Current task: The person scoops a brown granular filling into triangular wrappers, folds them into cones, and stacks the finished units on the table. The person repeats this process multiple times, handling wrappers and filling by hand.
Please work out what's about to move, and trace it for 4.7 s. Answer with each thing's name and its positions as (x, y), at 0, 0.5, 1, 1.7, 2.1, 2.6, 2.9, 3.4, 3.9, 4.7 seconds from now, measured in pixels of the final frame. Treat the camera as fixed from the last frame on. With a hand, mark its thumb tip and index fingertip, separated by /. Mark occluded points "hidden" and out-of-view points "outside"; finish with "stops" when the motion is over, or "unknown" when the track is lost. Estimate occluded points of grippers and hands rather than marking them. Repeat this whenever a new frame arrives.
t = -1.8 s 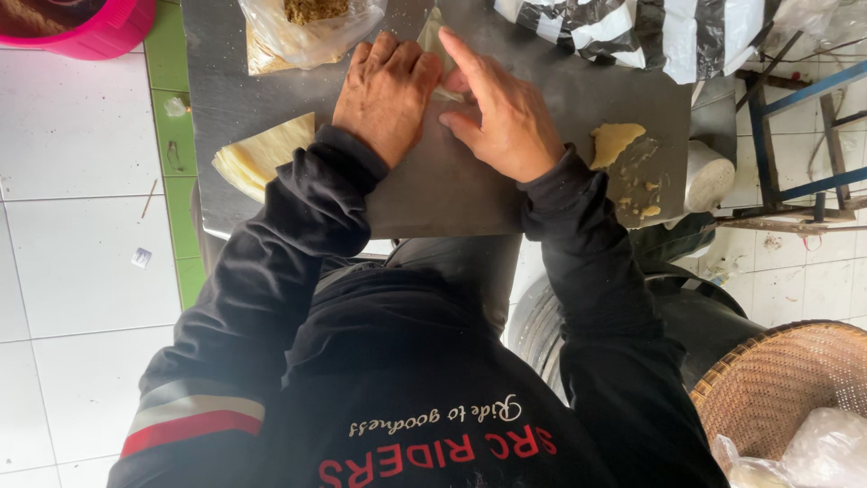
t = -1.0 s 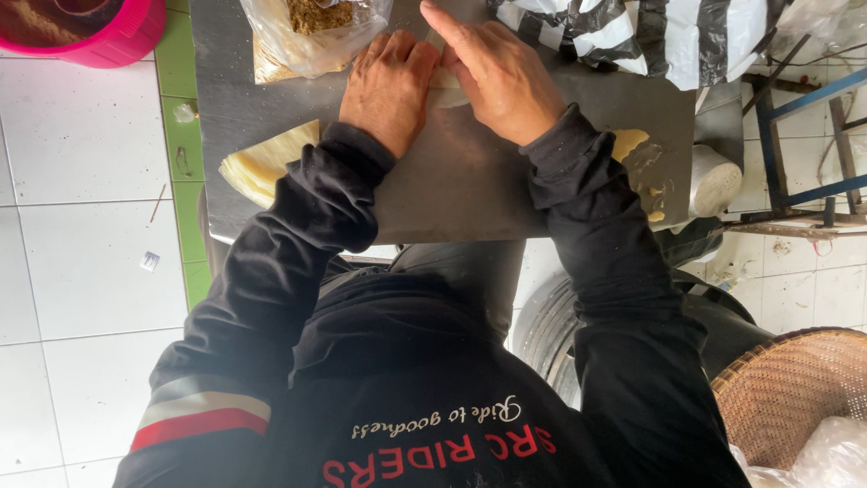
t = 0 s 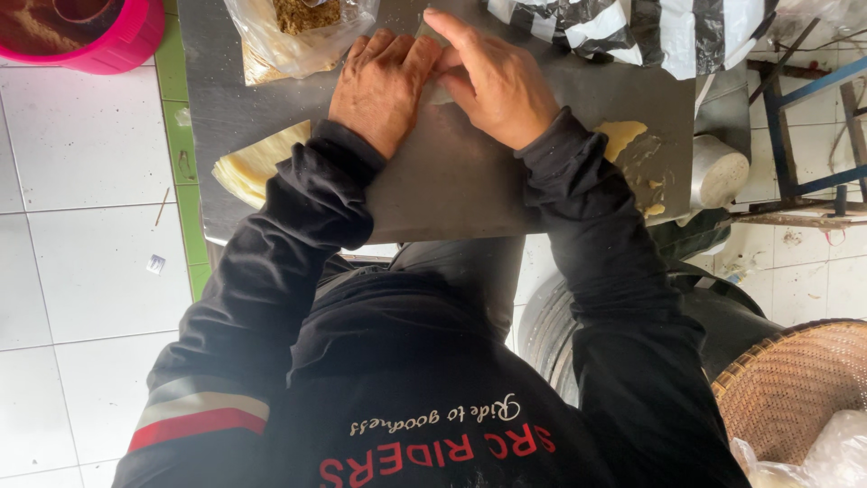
thin triangular pastry wrapper: (436, 57) (439, 61) (435, 51) (433, 43) (434, 36) (434, 32) (419, 35) (419, 16) outside hidden
left hand: (425, 73)/(428, 55) (413, 73)/(418, 63) (425, 71)/(423, 62) (419, 58)/(421, 47) (418, 58)/(416, 51) (422, 48)/(418, 42) (421, 109)/(420, 97) (441, 128)/(423, 98) (442, 132)/(424, 111) (437, 135)/(424, 130)
right hand: (447, 77)/(435, 15) (451, 64)/(437, 3) (443, 66)/(424, 8) (452, 57)/(434, 4) (451, 53)/outside (448, 46)/outside (456, 56)/(424, 28) (451, 36)/outside outside outside

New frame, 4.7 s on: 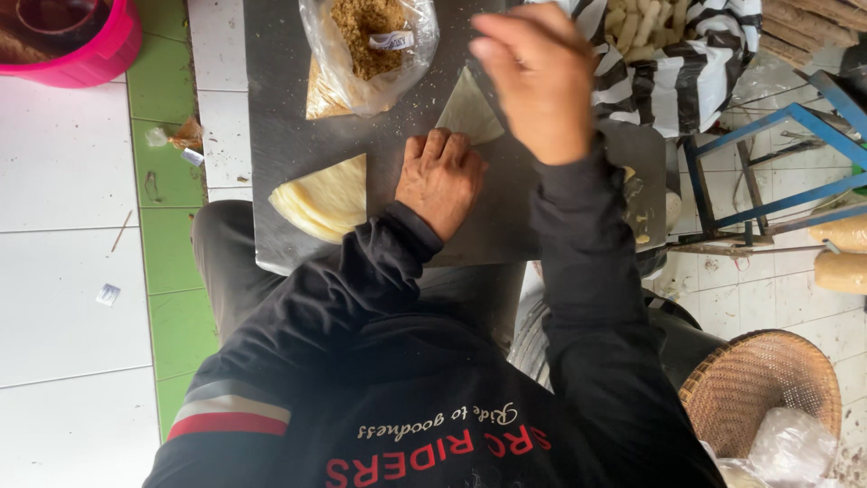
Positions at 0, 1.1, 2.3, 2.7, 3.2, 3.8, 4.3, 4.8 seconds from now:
small white and blue scoop: (392, 41) hidden (500, 121) (501, 119) (501, 116) (403, 35) hidden hidden
left hand: (483, 169)/(471, 164) (472, 176)/(471, 162) (462, 151)/(461, 135) (461, 153)/(462, 135) (460, 153)/(462, 130) (442, 151)/(440, 142) (446, 132)/(437, 138) (446, 129)/(438, 123)
right hand: (489, 50)/(492, 29) (406, 30)/(404, 28) (509, 116)/(504, 107) (506, 128)/(496, 110) (519, 133)/(510, 112) (420, 35)/(418, 24) (508, 128)/(521, 99) (501, 134)/(524, 93)

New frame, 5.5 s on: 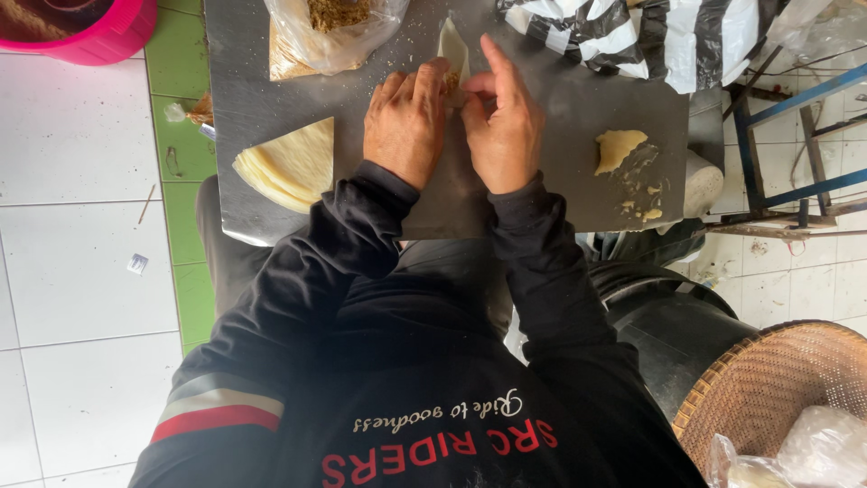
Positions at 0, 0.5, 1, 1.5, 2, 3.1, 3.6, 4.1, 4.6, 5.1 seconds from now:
thin triangular pastry wrapper: (454, 65) (448, 54) (453, 61) (456, 72) (451, 69) (452, 47) hidden hidden hidden hidden
left hand: (438, 98)/(440, 63) (434, 100)/(446, 61) (425, 94)/(439, 34) (429, 75)/(447, 39) (438, 58)/(446, 28) (434, 61)/(436, 24) (439, 61)/(434, 29) (431, 47)/(430, 8) (428, 45)/(426, 1) (430, 46)/outside
right hand: (471, 97)/(486, 36) (462, 102)/(460, 35) (463, 92)/(459, 17) (470, 73)/(456, 2) (462, 58)/outside (464, 70)/(468, 4) (460, 70)/(461, 7) (455, 62)/(456, 1) (456, 56)/outside (457, 48)/outside

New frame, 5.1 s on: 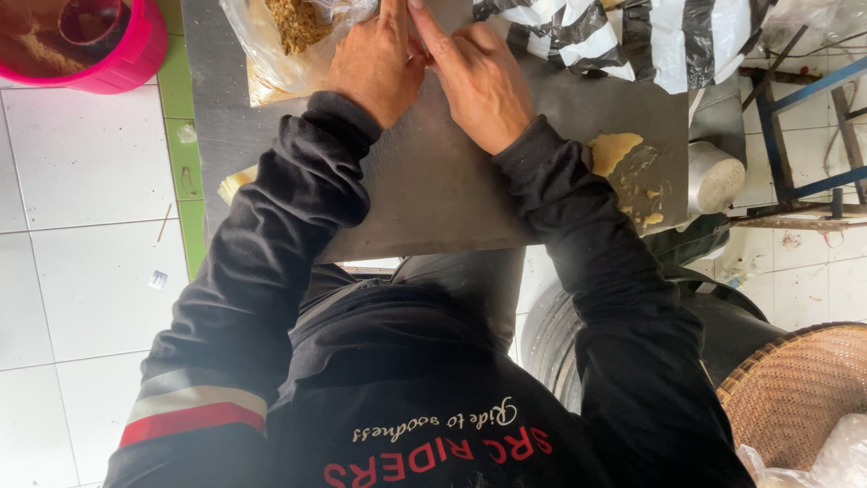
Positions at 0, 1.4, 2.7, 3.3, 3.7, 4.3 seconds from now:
thin triangular pastry wrapper: hidden hidden (268, 187) (270, 195) (282, 195) (468, 55)
left hand: (413, 59)/outside (268, 167)/(229, 132) (261, 223)/(246, 208) (283, 229)/(265, 202) (285, 229)/(269, 205) (276, 231)/(263, 200)
right hand: (436, 60)/(422, 4) (448, 13)/outside (307, 220)/(278, 184) (304, 201)/(274, 164) (303, 202)/(286, 178) (491, 60)/(497, 46)

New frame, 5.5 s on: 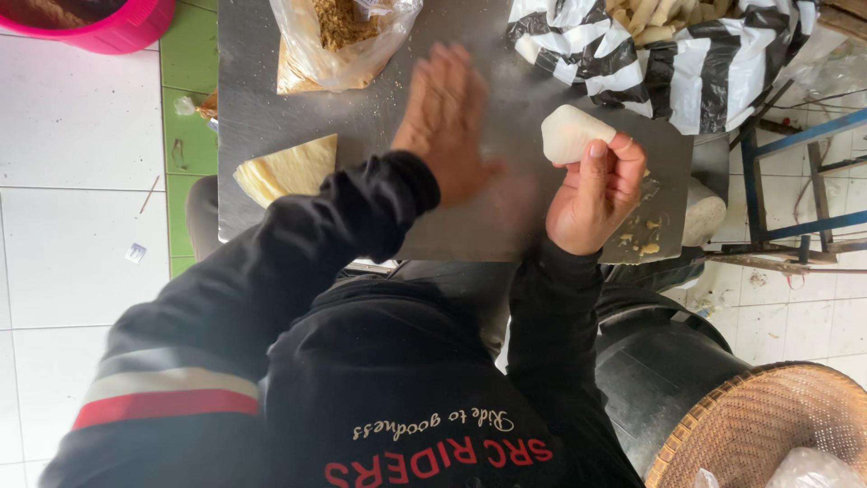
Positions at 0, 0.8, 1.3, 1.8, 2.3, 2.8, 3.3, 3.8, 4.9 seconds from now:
thin triangular pastry wrapper: (574, 134) (423, 95) (384, 104) stops
thin triangular pastry wrapper: hidden hidden hidden (280, 179) (280, 179) (280, 179) (276, 180) (344, 153) (409, 91)
left hand: (507, 157)/(481, 73) (383, 278)/(393, 246) (335, 270)/(341, 243) (271, 234)/(259, 212) (296, 240)/(274, 201) (298, 236)/(276, 195) (300, 233)/(288, 195) (293, 235)/(289, 193) (290, 236)/(286, 198)
right hand: (599, 151)/(610, 137) (454, 117)/(449, 107) (478, 114)/(458, 86) (308, 226)/(300, 195) (300, 203)/(295, 186) (304, 195)/(301, 182) (296, 196)/(307, 177) (387, 142)/(385, 133) (434, 125)/(428, 108)

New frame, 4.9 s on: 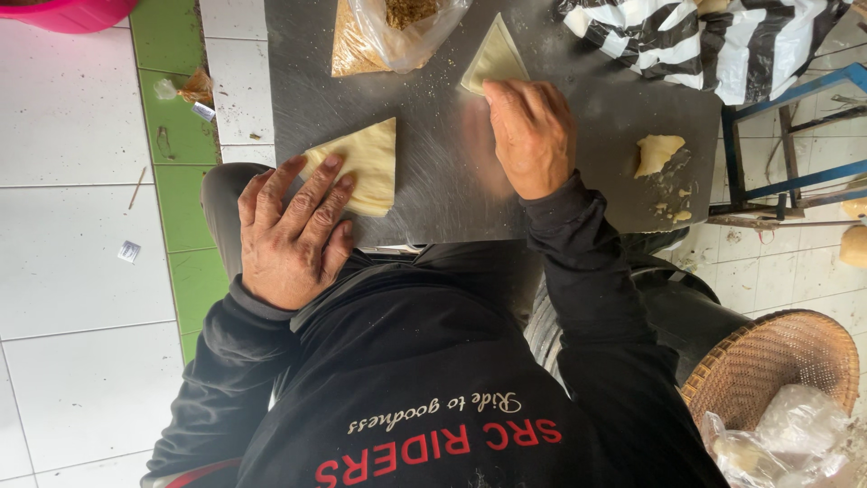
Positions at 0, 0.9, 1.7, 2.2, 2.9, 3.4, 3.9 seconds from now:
thin triangular pastry wrapper: (497, 61) (496, 65) (469, 86) stops
thin triangular pastry wrapper: (363, 163) (363, 163) (363, 163) (363, 163) (368, 152) (420, 128) (493, 74)
right hand: (492, 98)/(490, 79) (510, 89)/(510, 78) (358, 192)/(356, 167) (360, 193)/(363, 168) (377, 161)/(375, 148) (444, 126)/(441, 120) (508, 101)/(507, 96)

